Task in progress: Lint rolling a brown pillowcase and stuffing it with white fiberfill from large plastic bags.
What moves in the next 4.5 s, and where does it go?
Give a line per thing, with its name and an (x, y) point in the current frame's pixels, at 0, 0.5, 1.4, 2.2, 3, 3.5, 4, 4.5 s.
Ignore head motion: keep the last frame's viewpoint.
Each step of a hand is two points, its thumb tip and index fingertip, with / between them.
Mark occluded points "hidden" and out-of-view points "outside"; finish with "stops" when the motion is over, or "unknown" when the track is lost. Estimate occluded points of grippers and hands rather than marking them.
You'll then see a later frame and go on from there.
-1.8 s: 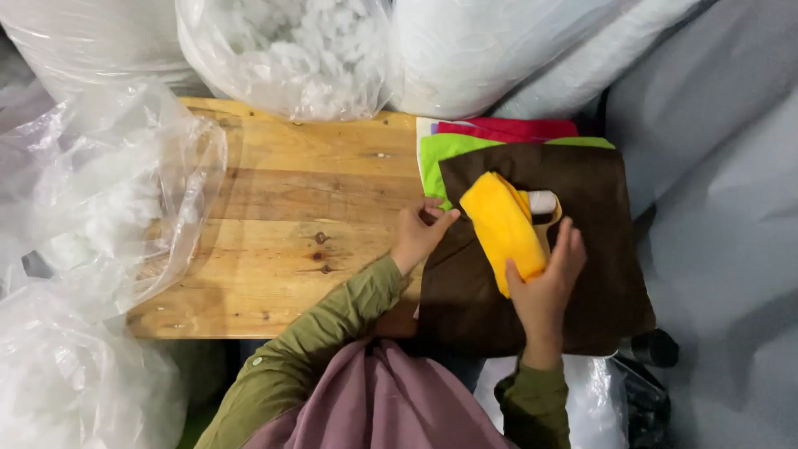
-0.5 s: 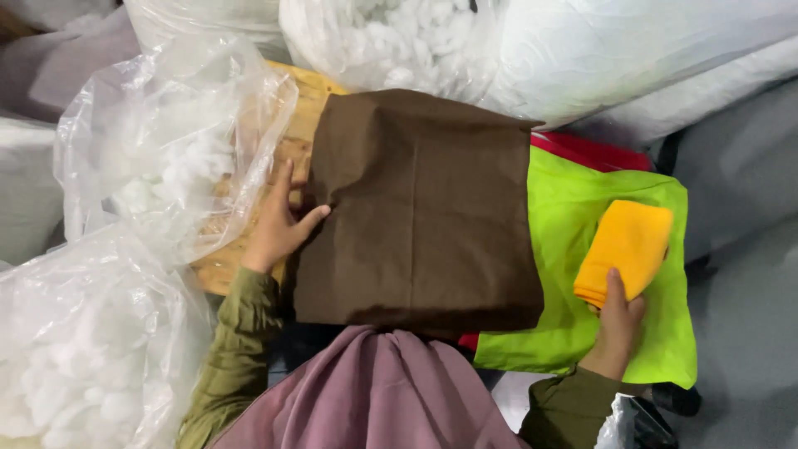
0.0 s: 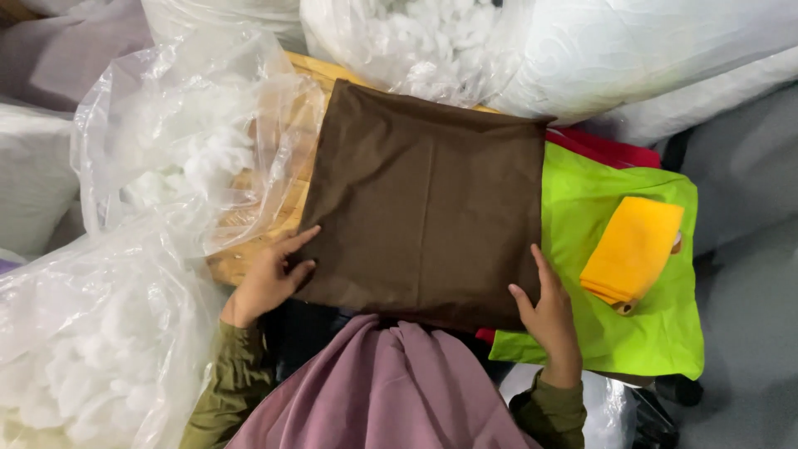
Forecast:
brown pillowcase: (424, 206) (411, 179) (394, 202) stops
lint roller with yellow handle: (676, 243) (676, 243) (670, 252) (691, 224) (356, 83) (437, 236) (318, 96) (441, 262)
left hand: (317, 265)/(323, 226) (279, 163)/(288, 144) (376, 227)/(374, 183) (299, 136)/(290, 109) (287, 128)/(288, 106) (299, 125)/(280, 103) (291, 128)/(288, 103) (293, 131)/(291, 108)
right hand: (514, 283)/(536, 242) (512, 212)/(519, 170) (655, 280)/(667, 268) (670, 263)/(709, 249) (370, 96)/(372, 79) (467, 266)/(465, 240) (336, 114)/(337, 102) (472, 289)/(466, 268)

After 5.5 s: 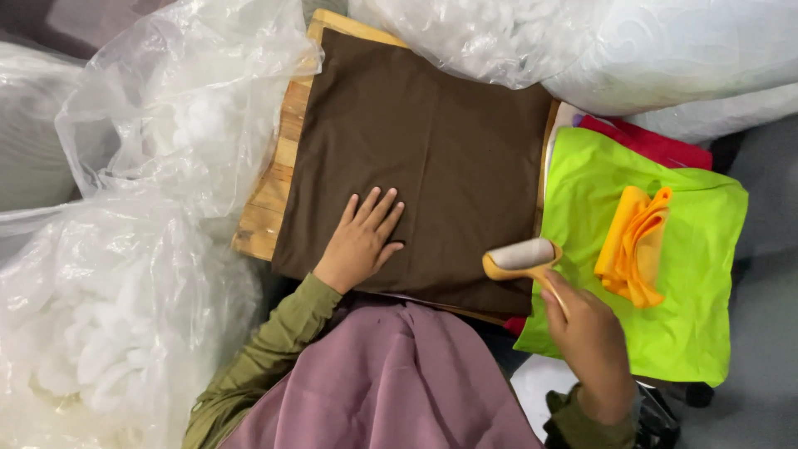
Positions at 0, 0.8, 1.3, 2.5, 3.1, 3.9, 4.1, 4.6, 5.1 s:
brown pillowcase: (421, 172) (421, 172) (415, 168) (439, 199) (428, 177) stops
lint roller with yellow handle: (527, 266) (393, 162) (484, 275) (623, 80) (473, 184) (492, 231) (504, 255) (413, 79) (498, 267)
left hand: (402, 247)/(403, 205) (357, 228)/(342, 192) (292, 263)/(308, 235) (347, 46)/(335, 15) (410, 134)/(406, 87) (353, 101)/(353, 85) (346, 94)/(350, 82) (331, 92)/(343, 78) (376, 121)/(375, 99)
right hand: (545, 295)/(544, 272) (409, 191)/(407, 170) (489, 324)/(516, 274) (598, 126)/(649, 102) (487, 212)/(482, 186) (502, 249)/(501, 234) (513, 275)/(515, 253) (423, 92)/(424, 81) (514, 281)/(507, 264)

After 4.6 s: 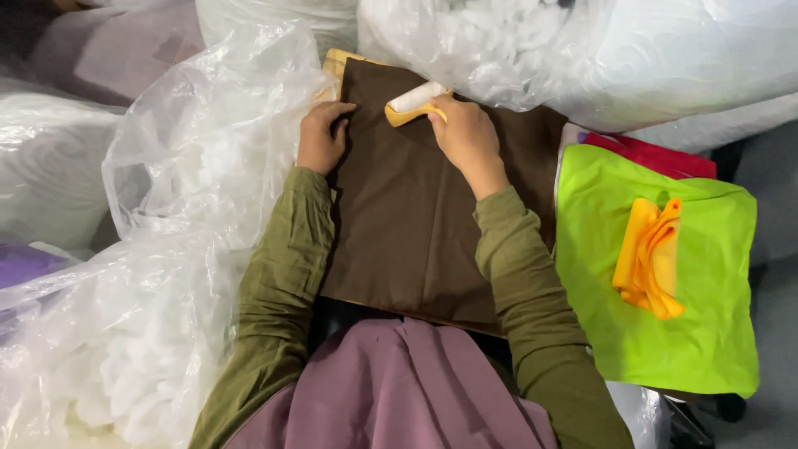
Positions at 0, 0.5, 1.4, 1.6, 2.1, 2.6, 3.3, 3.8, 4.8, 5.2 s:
brown pillowcase: (436, 200) (436, 200) (436, 200) (436, 200) (436, 200) (437, 192) (436, 163) (435, 194) (434, 215) (439, 229)
lint roller with yellow handle: (420, 106) (507, 275) (506, 305) (547, 266) (522, 134) (642, 248) (646, 222) stops
left hand: (342, 121)/(354, 108) (387, 146)/(385, 126) (383, 134)/(380, 118) (389, 145)/(381, 125) (394, 152)/(384, 125) (437, 203)/(430, 182) (485, 207)/(483, 204) (448, 188)/(436, 180) (499, 186)/(490, 188) (504, 205)/(492, 207)
right hand: (431, 118)/(432, 107) (534, 294)/(524, 278) (523, 331)/(516, 308) (549, 285)/(549, 272) (513, 139)/(516, 129) (636, 263)/(648, 243) (495, 210)/(490, 201) (502, 203)/(513, 174) (506, 204)/(510, 199) (498, 210)/(497, 174)

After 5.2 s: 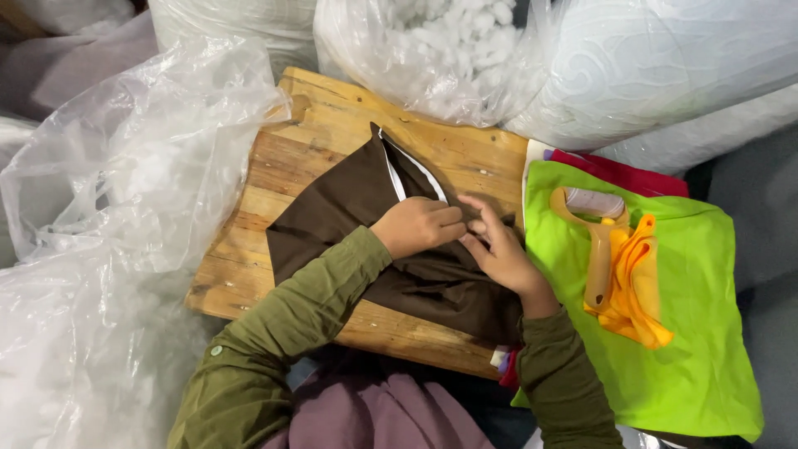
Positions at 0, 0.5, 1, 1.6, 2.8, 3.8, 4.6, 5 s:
brown pillowcase: (399, 256) (413, 268) (437, 267) (451, 177) (467, 219) (409, 202) (413, 186) (477, 199)
left hand: (463, 225)/(452, 229) (439, 283)/(408, 266) (474, 281)/(504, 220) (348, 148)/(378, 122) (380, 182)/(395, 181) (291, 117)/(337, 103) (298, 162)/(320, 121) (384, 194)/(391, 113)
right hand: (459, 232)/(456, 193) (513, 224)/(519, 209) (598, 221)/(587, 197) (588, 200)/(590, 193) (594, 211)/(576, 193) (532, 284)/(499, 233) (498, 240)/(500, 216) (579, 211)/(558, 194)

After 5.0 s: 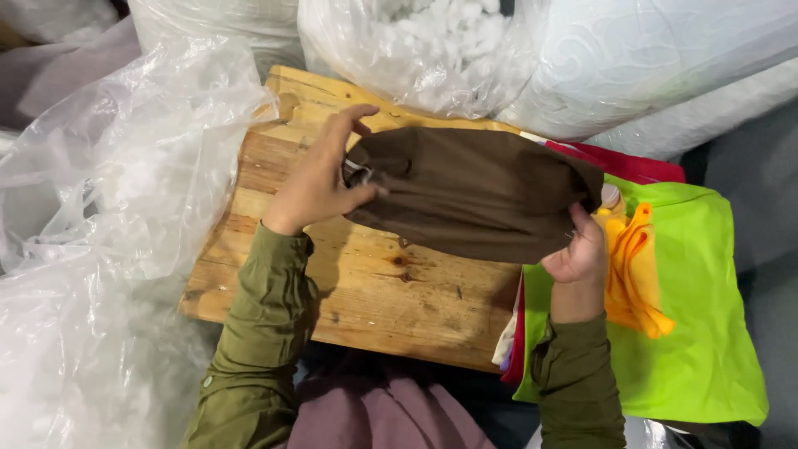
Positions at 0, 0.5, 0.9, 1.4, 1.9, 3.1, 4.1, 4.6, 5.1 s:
brown pillowcase: (471, 193) (461, 203) (418, 190) (464, 202) (433, 181) (420, 212) (408, 192) (408, 194) (412, 180)
left hand: (375, 193)/(377, 109) (359, 149)/(365, 125) (289, 98)/(320, 106) (382, 196)/(376, 170) (327, 125)/(307, 67) (341, 219)/(346, 174) (360, 184)/(365, 145) (346, 179)/(373, 148) (355, 133)/(363, 117)
right hand: (575, 200)/(553, 184) (585, 210)/(565, 188) (536, 277)/(512, 213) (574, 195)/(587, 189) (556, 208)/(549, 182) (482, 274)/(501, 218) (433, 152)/(424, 130) (379, 60)/(395, 39) (440, 27)/outside

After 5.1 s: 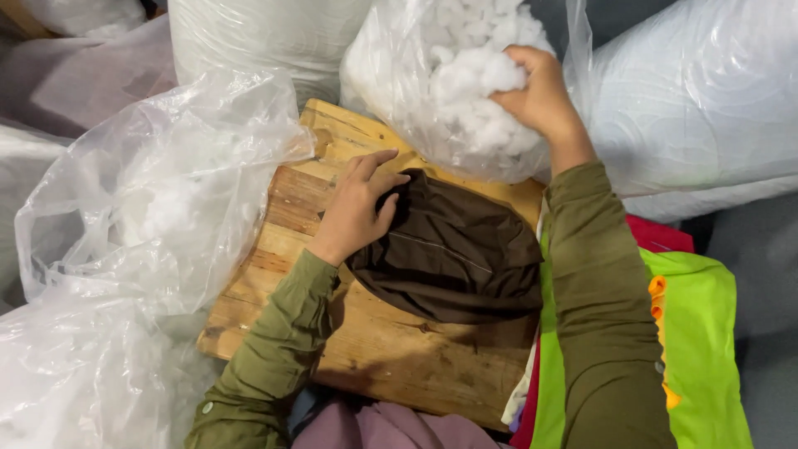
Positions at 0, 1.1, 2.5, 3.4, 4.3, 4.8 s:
brown pillowcase: (446, 247) (425, 281) (443, 283) (436, 279) stops
clump of white fiberfill: (480, 90) (457, 234) (457, 261) (439, 264) stops
left hand: (394, 193)/(404, 179) (419, 251)/(409, 235) (411, 270)/(424, 206) (426, 268)/(450, 243) (414, 196)/(417, 166) (395, 174)/(368, 124)
right hand: (485, 92)/(494, 57) (486, 268)/(488, 219) (491, 272)/(487, 243) (451, 256)/(462, 214) (486, 182)/(477, 150) (468, 147)/(459, 120)

